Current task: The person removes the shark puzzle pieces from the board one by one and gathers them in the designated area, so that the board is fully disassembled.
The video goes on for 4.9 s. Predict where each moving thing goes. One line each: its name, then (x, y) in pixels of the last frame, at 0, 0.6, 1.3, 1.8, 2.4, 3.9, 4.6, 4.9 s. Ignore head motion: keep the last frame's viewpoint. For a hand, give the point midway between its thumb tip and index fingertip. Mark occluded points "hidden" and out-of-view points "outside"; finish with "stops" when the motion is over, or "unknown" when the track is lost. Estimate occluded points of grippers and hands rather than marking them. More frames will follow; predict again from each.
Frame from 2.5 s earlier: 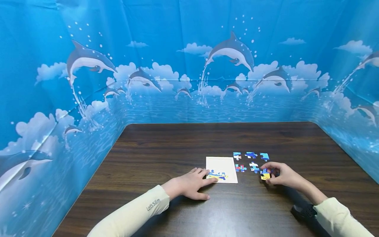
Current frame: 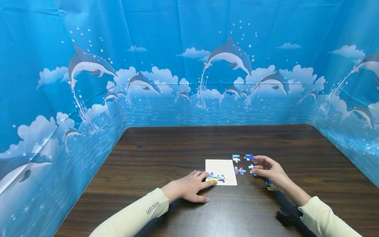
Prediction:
blue, white and yellow edge puzzle piece: (220, 178) (220, 178) (220, 178) (220, 179) (222, 178) (231, 176) (251, 178) (254, 179)
right hand: (249, 163) (226, 170) (216, 174) (216, 182) (216, 182) (226, 179) (246, 182) (249, 182)

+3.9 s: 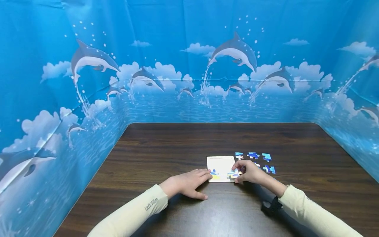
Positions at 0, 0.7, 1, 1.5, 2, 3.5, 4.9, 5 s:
blue, white and yellow edge puzzle piece: (234, 174) (254, 176) (257, 177) stops
right hand: (229, 177) (249, 180) (252, 181) (253, 182) (253, 183) (238, 172) (212, 177) (212, 177)

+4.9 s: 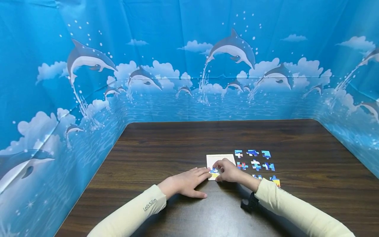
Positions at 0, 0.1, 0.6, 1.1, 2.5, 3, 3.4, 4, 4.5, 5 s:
light blue and yellow corner puzzle piece: (214, 173) (214, 173) (215, 173) (215, 172) (214, 171) (216, 169) (217, 168) (234, 170) (246, 176) (246, 179)
right hand: (211, 176) (211, 176) (212, 177) (213, 176) (210, 173) (212, 169) (213, 169) (229, 170) (242, 177) (241, 180)

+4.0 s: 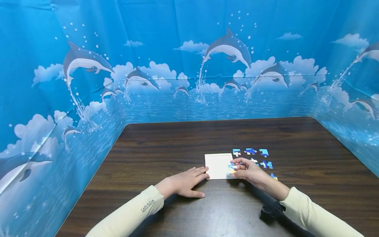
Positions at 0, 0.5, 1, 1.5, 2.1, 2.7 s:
light blue and yellow corner puzzle piece: (232, 169) (244, 175) stops
right hand: (227, 169) (240, 176) (239, 179) (237, 177) (237, 177) (239, 166)

